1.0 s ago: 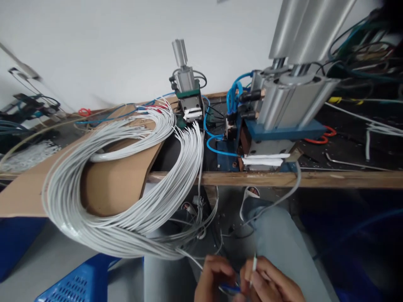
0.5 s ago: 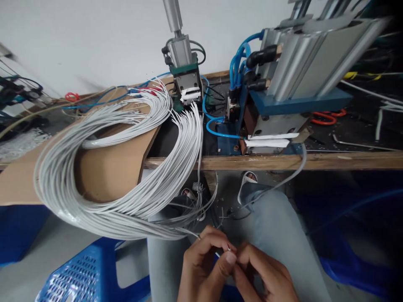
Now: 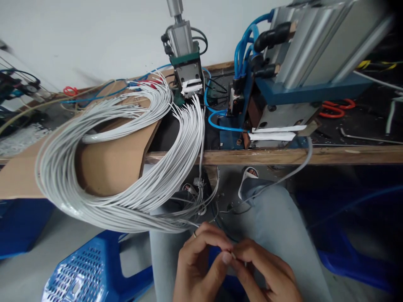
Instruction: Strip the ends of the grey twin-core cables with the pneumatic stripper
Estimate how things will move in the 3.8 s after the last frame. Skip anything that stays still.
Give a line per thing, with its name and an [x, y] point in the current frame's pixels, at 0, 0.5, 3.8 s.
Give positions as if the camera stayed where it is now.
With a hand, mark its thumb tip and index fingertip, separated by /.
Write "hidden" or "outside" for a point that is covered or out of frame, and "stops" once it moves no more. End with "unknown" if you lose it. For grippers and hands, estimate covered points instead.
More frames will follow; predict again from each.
grey twin-core cable: [231, 255] [228, 257] [243, 232]
left hand: [231, 253]/[235, 253] [222, 250]/[229, 256] [249, 230]/[246, 231]
right hand: [232, 260]/[230, 269] [232, 259]/[227, 269] [248, 238]/[239, 246]

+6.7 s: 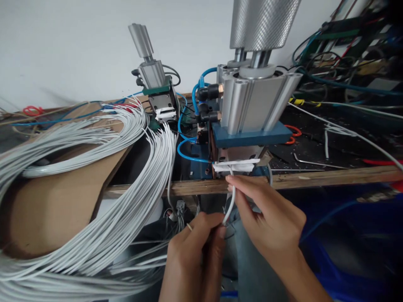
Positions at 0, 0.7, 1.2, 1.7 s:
left hand: [222, 231]/[233, 222] [224, 221]/[236, 215] [224, 221]/[239, 215] [226, 223]/[242, 215]

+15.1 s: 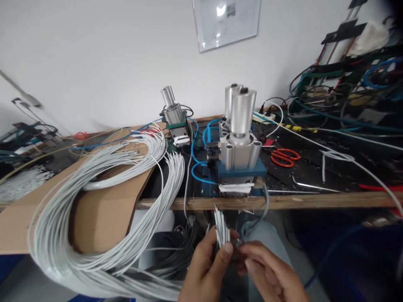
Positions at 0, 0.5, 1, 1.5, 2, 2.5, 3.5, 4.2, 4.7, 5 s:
bunch of stripped grey cables: [222, 230] [200, 223] [213, 249] [216, 257] [217, 246] [215, 248] [238, 264] [218, 239] [210, 247] [213, 247]
grey twin-core cable: hidden [242, 274] outside [242, 301] [248, 298] [245, 299] outside [241, 301] outside outside
left hand: [231, 243]/[236, 236] [214, 232]/[221, 245] [237, 262]/[239, 267] [234, 268]/[239, 278] [236, 260]/[241, 265] [233, 261]/[239, 266] [237, 280]/[240, 279] [237, 253]/[229, 261] [231, 250]/[230, 267] [231, 251]/[231, 261]

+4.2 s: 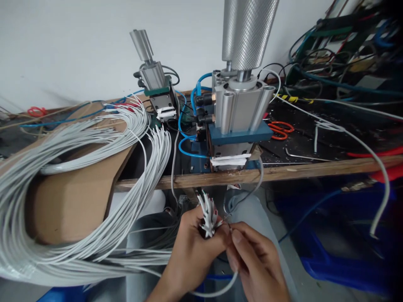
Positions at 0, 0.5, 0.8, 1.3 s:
bunch of stripped grey cables: [208, 216] [200, 225] stops
grey twin-core cable: [235, 275] [228, 279] [230, 278] [234, 274]
left hand: [229, 228]/[221, 236] [224, 226]/[222, 241] [224, 226]/[223, 236] [219, 236]/[222, 239]
right hand: [233, 227]/[225, 247] [228, 229]/[225, 255] [231, 229]/[226, 250] [225, 238]/[222, 257]

